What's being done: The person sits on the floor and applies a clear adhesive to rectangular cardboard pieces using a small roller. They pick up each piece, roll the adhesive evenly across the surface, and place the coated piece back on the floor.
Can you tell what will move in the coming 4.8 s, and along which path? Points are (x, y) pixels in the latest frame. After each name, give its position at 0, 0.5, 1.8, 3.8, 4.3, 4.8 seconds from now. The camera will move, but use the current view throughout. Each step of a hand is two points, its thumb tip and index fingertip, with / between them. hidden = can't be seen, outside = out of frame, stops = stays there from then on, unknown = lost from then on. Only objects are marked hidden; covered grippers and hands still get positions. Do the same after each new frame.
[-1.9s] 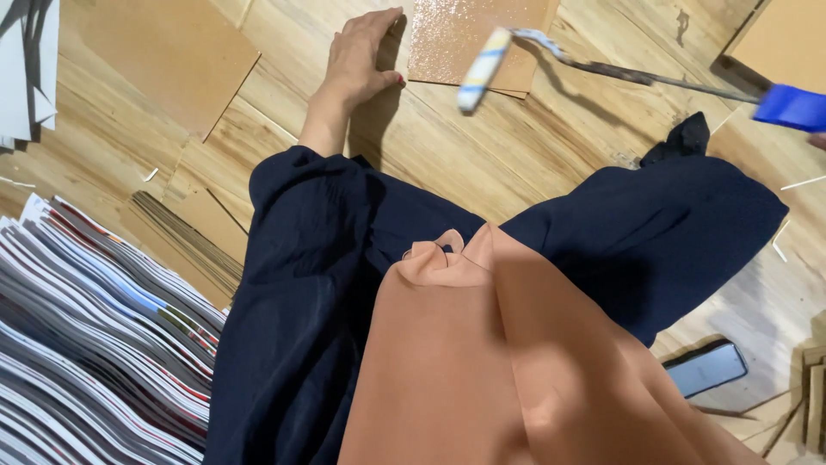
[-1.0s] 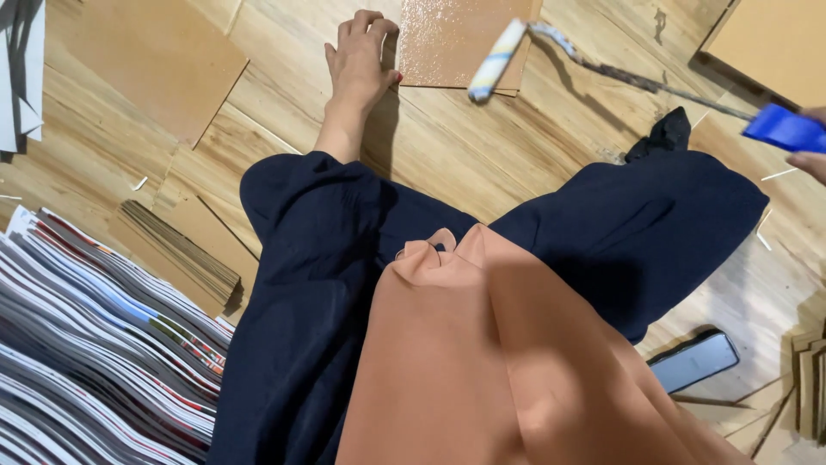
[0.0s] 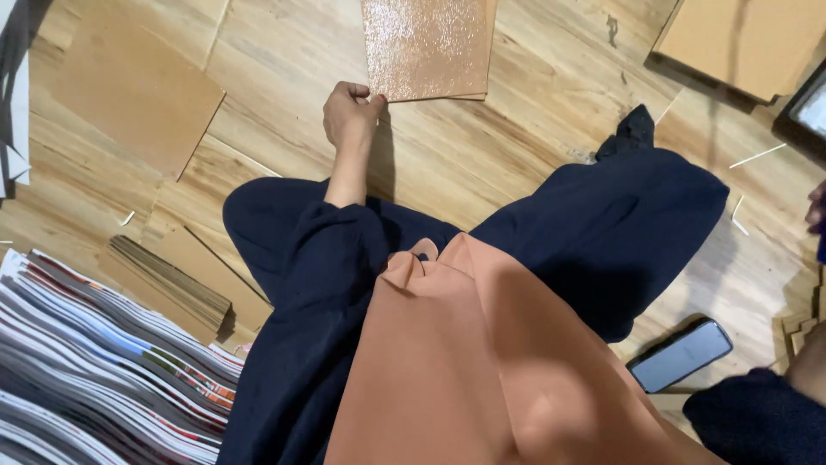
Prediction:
small paint roller with blue handle: (820, 220) (512, 38) (531, 60) hidden hidden (572, 114)
rectangular brown cardboard piece: (426, 39) (426, 37) (233, 94) (119, 249) stops
rectangular brown cardboard piece: hidden hidden (402, 43) (416, 34) (430, 63) (416, 75)
left hand: (380, 97)/(367, 95) (375, 99)/(365, 93) (186, 152)/(180, 141) (368, 100)/(365, 99) (402, 138)/(406, 135) (394, 145)/(383, 127)
right hand: (772, 170)/(766, 158) (519, 94)/(516, 114) (542, 121)/(542, 135) unknown

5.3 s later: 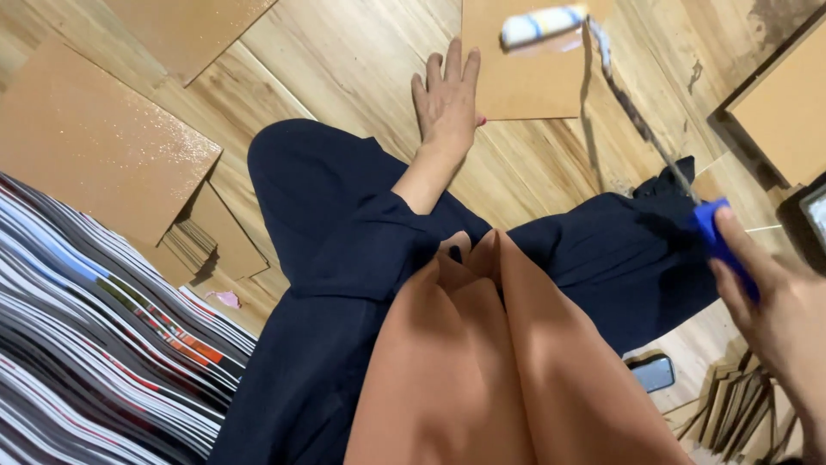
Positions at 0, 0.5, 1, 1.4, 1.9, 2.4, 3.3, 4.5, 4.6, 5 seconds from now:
small paint roller with blue handle: (652, 136) (645, 105) (638, 78) (619, 71) (606, 111) (609, 159) (595, 186) (630, 202) (632, 152) (634, 179)
rectangular brown cardboard piece: (523, 52) (523, 52) (523, 52) (523, 52) (523, 52) (519, 71) (513, 86) (526, 85) stops
left hand: (481, 122)/(474, 51) (480, 117)/(469, 46) (482, 114)/(461, 69) (484, 114)/(430, 44) (475, 116)/(428, 40) (444, 112)/(441, 55) (435, 71)/(455, 64) (438, 112)/(458, 58) (434, 109)/(458, 55) (441, 110)/(459, 55)
right hand: (716, 265)/(725, 209) (699, 222)/(705, 162) (679, 186)/(687, 119) (665, 184)/(668, 117) (666, 229)/(666, 171) (692, 298)/(688, 242) (674, 293)/(660, 243) (659, 329)/(665, 271) (645, 274)/(657, 218) (647, 304)/(660, 249)

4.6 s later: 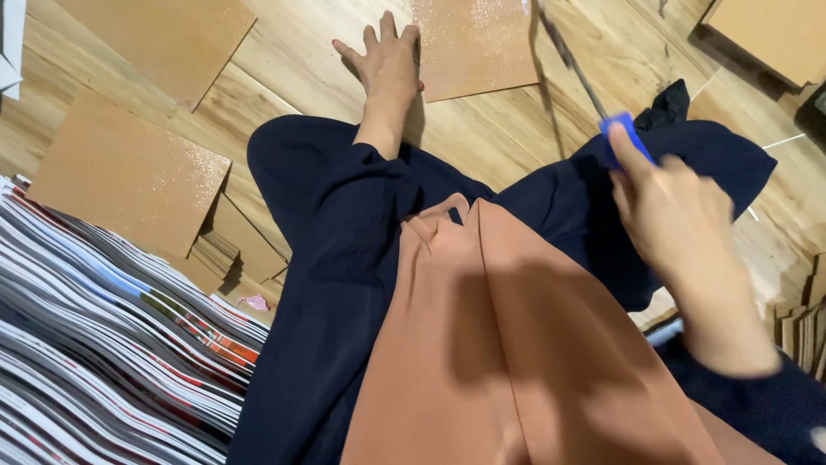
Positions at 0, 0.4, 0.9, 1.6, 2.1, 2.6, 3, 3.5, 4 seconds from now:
small paint roller with blue handle: (577, 71) (586, 98) (583, 52) (605, 148) (609, 165) (582, 161) (595, 167) (619, 18) (611, 12)
rectangular brown cardboard piece: (475, 39) (475, 39) (475, 39) (475, 39) (475, 39) (475, 39) (475, 39) (476, 10) outside
left hand: (403, 91)/(415, 36) (410, 90)/(416, 36) (425, 99)/(414, 31) (424, 101)/(411, 29) (422, 100)/(410, 28) (428, 97)/(412, 31) (425, 93)/(403, 38) (433, 90)/(422, 90) (430, 77)/(423, 67)
right hand: (619, 188)/(619, 130) (628, 217)/(629, 160) (622, 171)/(622, 115) (670, 278)/(662, 216) (691, 296)/(679, 233) (664, 283)/(649, 222) (691, 288)/(682, 223) (650, 121)/(663, 71) (635, 128)/(656, 73)

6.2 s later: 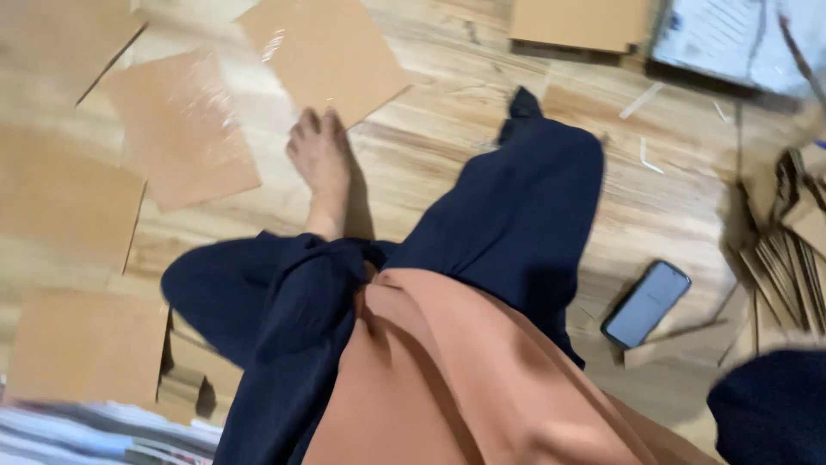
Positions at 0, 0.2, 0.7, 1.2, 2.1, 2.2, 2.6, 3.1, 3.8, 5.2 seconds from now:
small paint roller with blue handle: hidden hidden (336, 130) (370, 168) (303, 149) (346, 183) (359, 187) (401, 213) (433, 179) (402, 84)
rectangular brown cardboard piece: (325, 54) (318, 81) (305, 113) (305, 113) (305, 113) (305, 113) (305, 113) (305, 113) (320, 118) (302, 92)
left hand: (343, 136)/(333, 117) (336, 149)/(322, 140) (301, 168)/(310, 167) (311, 169)/(294, 158) (314, 168)/(306, 174) (314, 167)/(307, 174) (294, 179)/(277, 172) (268, 162)/(280, 140) (303, 166)/(273, 135) (276, 161)/(262, 131)

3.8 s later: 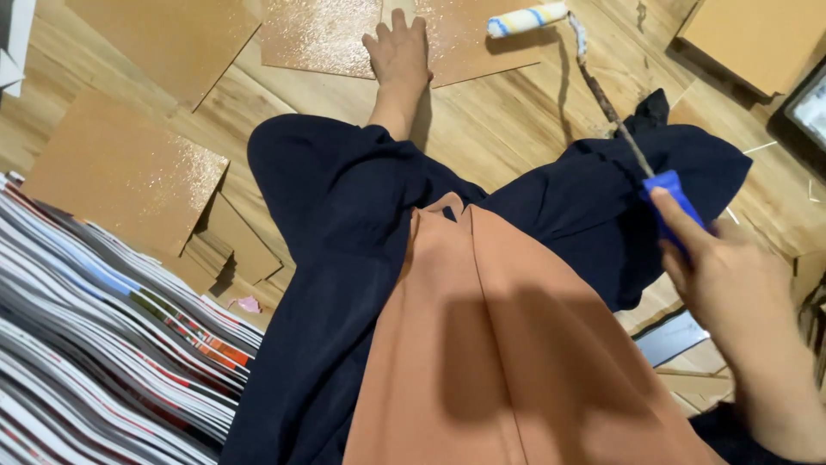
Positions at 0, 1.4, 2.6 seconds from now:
small paint roller with blue handle: (617, 123) (663, 4) (771, 237)
rectangular brown cardboard piece: (480, 31) outside outside
left hand: (432, 75)/(418, 30) (408, 59)/(409, 22) (430, 79)/(421, 74)
right hand: (666, 258)/(659, 201) (695, 102)/(708, 35) (548, 34)/(541, 46)

